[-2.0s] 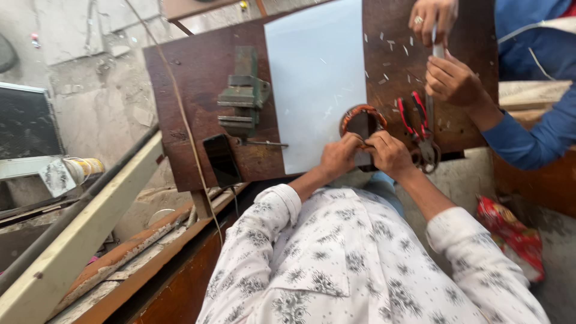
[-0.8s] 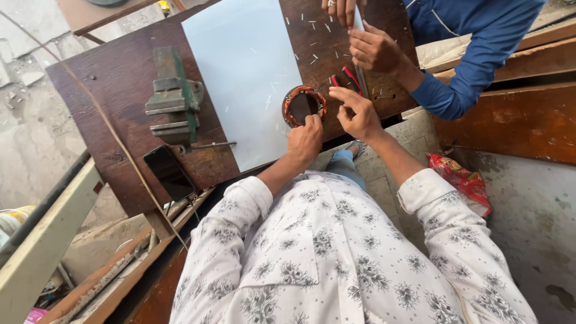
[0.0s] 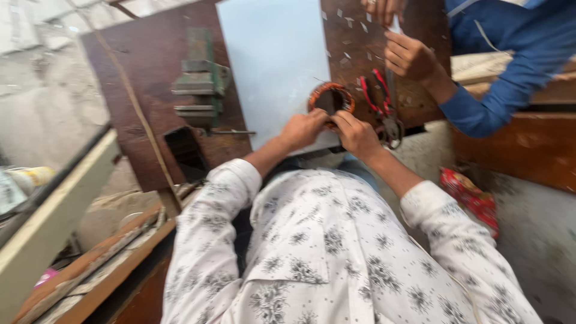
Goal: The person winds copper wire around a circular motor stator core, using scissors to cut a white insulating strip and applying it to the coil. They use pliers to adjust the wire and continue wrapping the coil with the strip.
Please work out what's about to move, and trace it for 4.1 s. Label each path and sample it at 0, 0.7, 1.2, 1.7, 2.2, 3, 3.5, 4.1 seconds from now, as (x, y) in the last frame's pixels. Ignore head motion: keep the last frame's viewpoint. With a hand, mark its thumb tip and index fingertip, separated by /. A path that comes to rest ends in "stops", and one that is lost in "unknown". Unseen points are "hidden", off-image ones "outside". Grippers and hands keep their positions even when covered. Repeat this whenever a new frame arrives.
left hand: (324, 127)/(325, 116) (318, 130)/(323, 124) (317, 129)/(323, 120) (321, 126)/(321, 123) (319, 124)/(321, 120) (315, 128)/(315, 123) (322, 134)/(326, 126) (329, 134)/(327, 122)
right hand: (338, 127)/(336, 117) (335, 132)/(330, 119) (327, 131)/(331, 120) (333, 127)/(332, 119) (350, 168)/(420, 113) (386, 117)/(450, 138) (347, 120)/(342, 104) (338, 131)/(336, 120)

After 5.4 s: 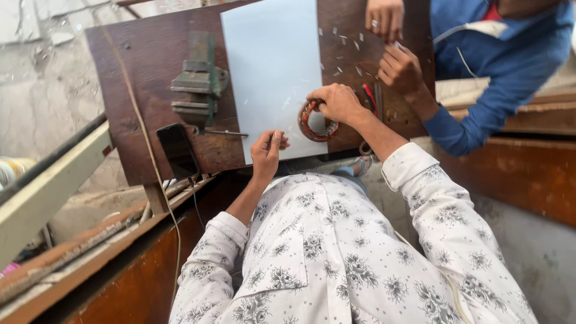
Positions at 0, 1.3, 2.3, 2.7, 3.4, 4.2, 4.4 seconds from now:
copper-wound stator ring: (318, 120) (306, 112) (304, 99) stops
left hand: (278, 135)/(283, 135) (268, 137)/(273, 136) (305, 160)/(305, 163) (322, 175)/(319, 174) (316, 171)/(318, 167) (295, 130)/(298, 135) (303, 120)/(311, 128)
right hand: (323, 107)/(310, 99) (327, 98)/(323, 98) (341, 96)/(342, 83) (324, 128)/(326, 140) (310, 128)/(317, 130) (319, 158)/(319, 164) (312, 177)/(314, 178)

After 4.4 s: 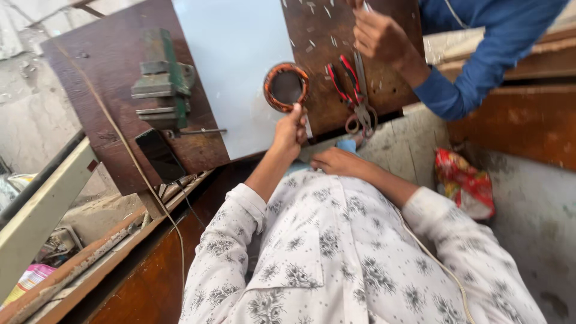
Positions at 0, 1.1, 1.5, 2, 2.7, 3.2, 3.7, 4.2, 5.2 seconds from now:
large scissors: (363, 101) (367, 97) (372, 107) (350, 165) (354, 155) (386, 120) (392, 124) (347, 162) (363, 51)
left hand: (297, 104)/(306, 112) (293, 145)/(287, 144) (284, 166)/(288, 169) (287, 187)/(296, 191) (262, 197)/(270, 200) (275, 147)/(263, 138) (299, 126)/(293, 126) (289, 177)/(296, 180) (237, 76)/(220, 48)
right hand: (313, 163)/(315, 163) (354, 127)/(368, 93) (385, 129)/(379, 108) (369, 165)/(343, 166) (385, 158)/(357, 150) (408, 134)/(386, 118) (410, 137)/(390, 121) (377, 165)/(351, 164) (338, 92)/(346, 93)

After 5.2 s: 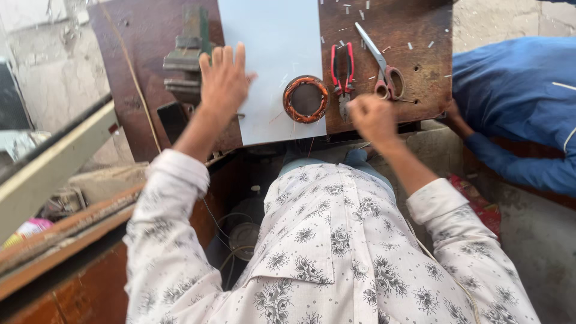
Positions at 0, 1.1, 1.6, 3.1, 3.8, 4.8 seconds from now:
large scissors: (382, 67) (382, 67) (363, 66) (366, 57) (357, 60) (340, 158)
white insulating sheet: (275, 65) (275, 65) (275, 65) (252, 47) (262, 43) (274, 70)
left hand: (252, 74)/(239, 44) (242, 138)/(250, 149) (252, 132)/(265, 147) (242, 127)/(232, 119) (264, 123)/(258, 112) (282, 150)/(285, 151)
right hand: (351, 103)/(358, 105) (370, 105)/(375, 95) (351, 93)/(362, 72) (360, 88)/(368, 72) (356, 91)/(363, 74) (357, 192)/(335, 150)

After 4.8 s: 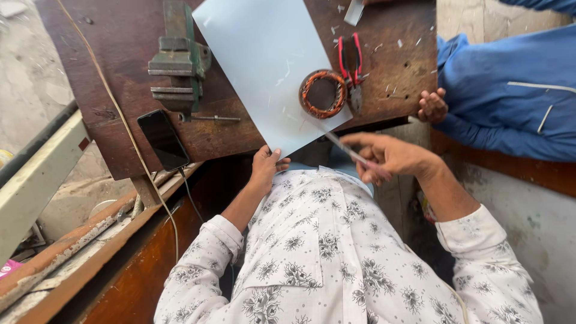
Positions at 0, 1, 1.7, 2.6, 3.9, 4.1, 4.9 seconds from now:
large scissors: (348, 150) (303, 171) (303, 164) (300, 152) (294, 128) (292, 126) (289, 134)
white insulating sheet: (268, 67) (287, 91) (286, 88) (286, 73) (287, 59) (292, 63) (292, 71)
left hand: (279, 148)/(282, 148) (281, 143)/(282, 144) (278, 133)/(280, 135) (269, 113)/(273, 117) (257, 86)/(259, 90) (256, 89)/(260, 90) (248, 84)/(251, 88)
right hand: (367, 183)/(340, 143) (304, 185)/(298, 171) (305, 177)/(297, 163) (300, 162)/(294, 154) (296, 145)/(290, 130) (290, 133)/(284, 129) (292, 152)/(284, 138)

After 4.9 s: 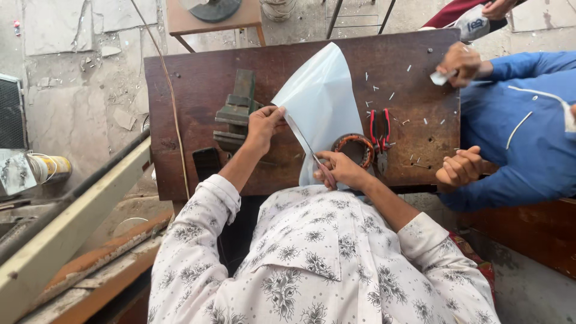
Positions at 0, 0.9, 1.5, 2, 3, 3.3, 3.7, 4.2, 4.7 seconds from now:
large scissors: (314, 157) (300, 148) (302, 142) (307, 140) (334, 77) (377, 64) (401, 108) (450, 104) (450, 104)
red-handled pliers: (381, 140) (381, 140) (381, 140) (381, 140) (320, 88) (313, 81) stops
narrow white insulating strip: (304, 148) (304, 135) (304, 140) (306, 145) (288, 145) (295, 149) (322, 172) (394, 149) (378, 170)
left hand: (284, 112)/(286, 115) (281, 97)/(285, 99) (283, 104)/(288, 104) (284, 104)/(277, 111) (260, 77)/(258, 72) (274, 107)/(272, 106) (316, 155)/(314, 154) (405, 161)/(418, 150) outside
right hand: (314, 173)/(309, 161) (314, 166)/(309, 147) (311, 157)/(304, 144) (309, 149)/(303, 148) (325, 98)/(339, 70) (349, 96)/(377, 61) (386, 125)/(391, 118) (379, 154)/(371, 155) (378, 179)/(371, 179)

